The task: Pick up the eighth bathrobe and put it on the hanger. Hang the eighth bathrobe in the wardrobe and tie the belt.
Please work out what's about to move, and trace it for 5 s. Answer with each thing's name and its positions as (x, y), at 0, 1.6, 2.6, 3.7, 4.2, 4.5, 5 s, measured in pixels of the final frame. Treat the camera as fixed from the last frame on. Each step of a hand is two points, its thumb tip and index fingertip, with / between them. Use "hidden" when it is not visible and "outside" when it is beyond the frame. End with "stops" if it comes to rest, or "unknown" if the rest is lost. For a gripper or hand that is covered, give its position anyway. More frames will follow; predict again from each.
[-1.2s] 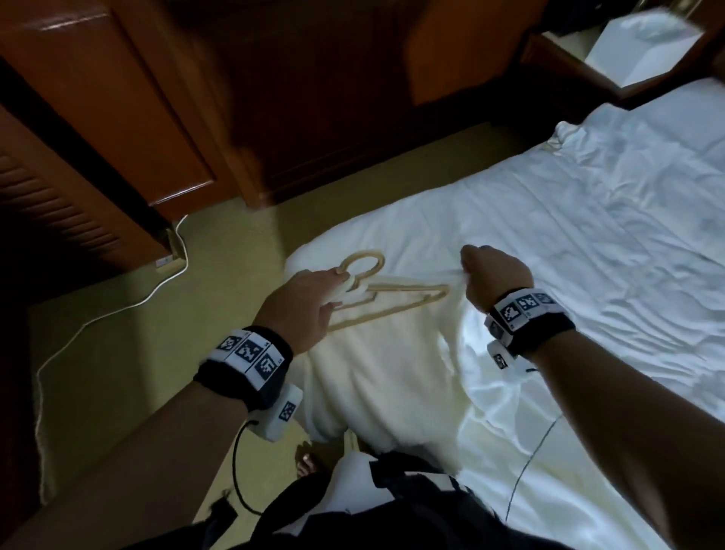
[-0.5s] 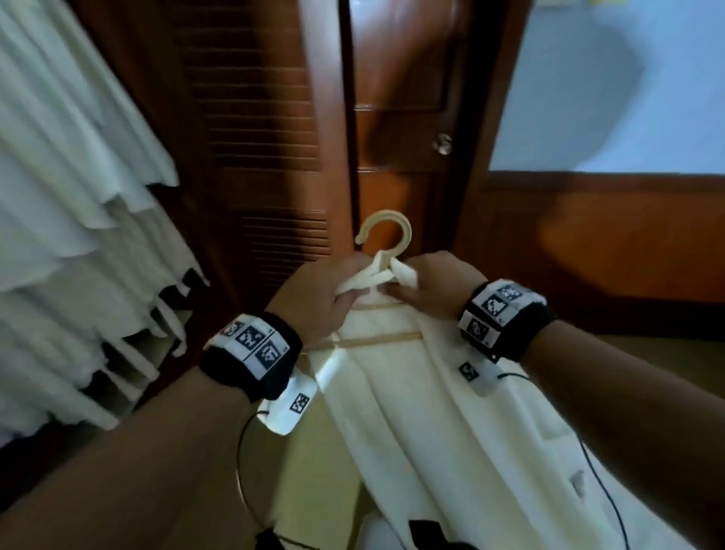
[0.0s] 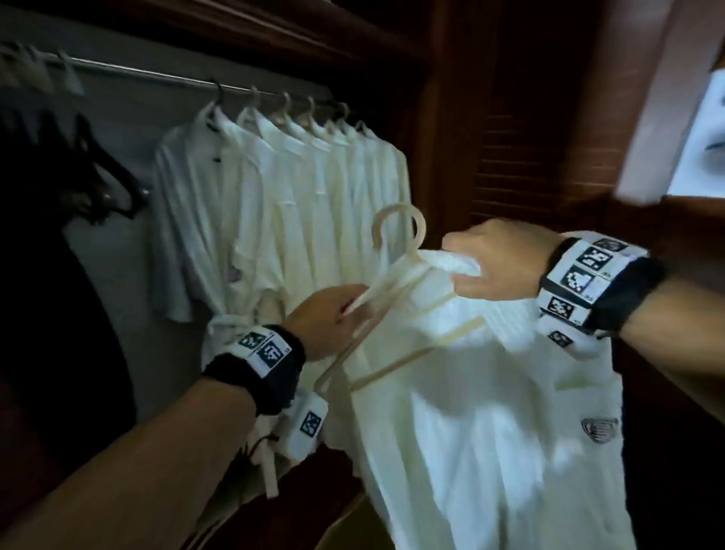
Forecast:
white bathrobe with red emblem: (487, 425) (186, 204) (187, 197) (196, 195) (197, 200) (213, 226) (214, 226)
beige plastic hanger: (402, 301) (179, 133) (171, 121) (188, 120) (187, 118) stops
left hand: (370, 304)/(375, 312) (137, 75)/(111, 63) (167, 76)/(117, 69) (158, 79)/(106, 72) (148, 88)/(110, 60) (170, 139)/(146, 118) (178, 138)/(159, 106)
right hand: (449, 281)/(453, 265) (187, 141)/(186, 137) (184, 128)/(181, 110) (198, 125)/(192, 123) (188, 124)/(189, 128) (198, 126)/(189, 116) (205, 159)/(204, 114)

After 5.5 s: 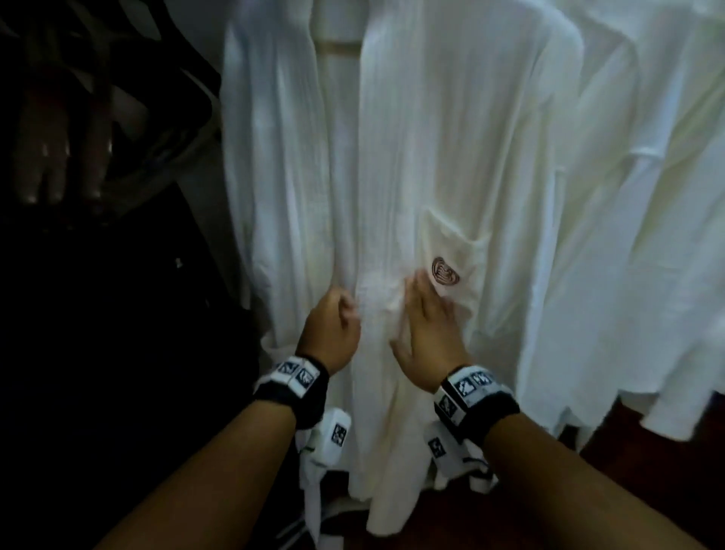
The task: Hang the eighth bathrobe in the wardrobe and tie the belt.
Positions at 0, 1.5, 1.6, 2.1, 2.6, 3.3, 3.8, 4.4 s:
white bathrobe with red emblem: (379, 244) (359, 288) (362, 293) (365, 279) (360, 268) (366, 269) (377, 269) (358, 276)
white bathrobe belt: hidden (405, 388) (410, 378) (410, 356) (399, 352) (407, 356) (304, 371) (327, 402)
left hand: (355, 313)/(354, 309) (370, 376)/(345, 374) (362, 363)/(336, 373) (305, 339)/(304, 332) (324, 324)/(315, 324) (331, 364)/(323, 338) (296, 380)/(286, 368) (312, 406)/(303, 385)
right hand: (392, 338)/(414, 281) (391, 393)/(391, 388) (400, 386)/(404, 368) (379, 381)/(364, 371) (342, 382)/(347, 364) (360, 382)/(362, 387) (370, 379)/(376, 378) (331, 427)/(329, 401)

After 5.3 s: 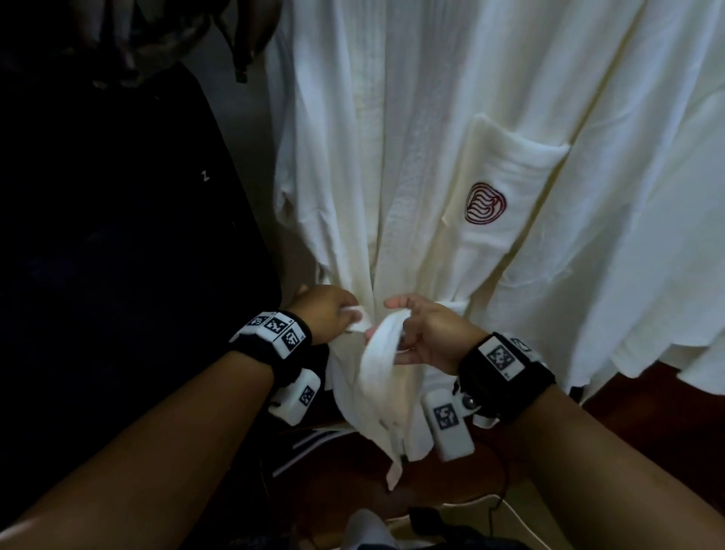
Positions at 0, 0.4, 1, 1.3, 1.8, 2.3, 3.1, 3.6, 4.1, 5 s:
white bathrobe with red emblem: (397, 204) (394, 205) (394, 209) (379, 196) (384, 202) (394, 210) (387, 207) (394, 211) (392, 203) (387, 205)
white bathrobe belt: (379, 327) (378, 328) (370, 313) (365, 292) (351, 324) (368, 329) (363, 324) (370, 330) (373, 331) (379, 303)
left hand: (360, 309)/(355, 316) (372, 331)/(375, 336) (357, 309)/(356, 308) (330, 313)/(332, 313) (325, 320)/(329, 317) (340, 321)/(340, 321) (332, 313)/(338, 310) (327, 315)/(330, 312) (343, 312)/(351, 306) (352, 298)/(353, 296)
right hand: (402, 339)/(383, 310) (368, 323)/(382, 333) (386, 332)/(377, 294) (427, 221)/(401, 188) (354, 304)/(351, 301) (394, 319)/(408, 297) (379, 311)/(371, 311) (409, 335)/(393, 314) (370, 323)/(393, 334) (383, 316)/(397, 301)

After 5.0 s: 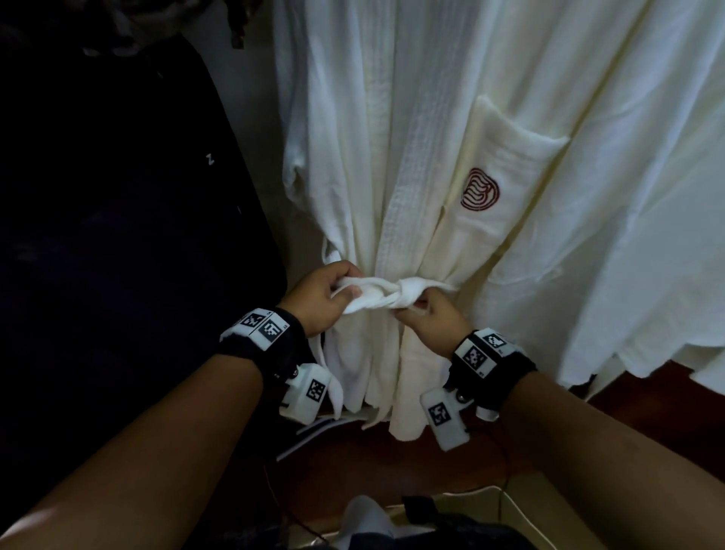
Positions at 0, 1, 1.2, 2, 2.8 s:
white bathrobe with red emblem: (397, 193) (392, 182) (393, 177) (410, 202) (410, 202)
white bathrobe belt: (385, 294) (373, 267) (388, 272) (442, 322) outside
left hand: (358, 289)/(360, 286) (299, 262)/(288, 266) (298, 258)/(288, 264) (502, 403)/(516, 353) outside
right hand: (389, 308)/(404, 292) (476, 273)/(488, 277) (487, 289)/(493, 301) (572, 421)/(578, 407) outside

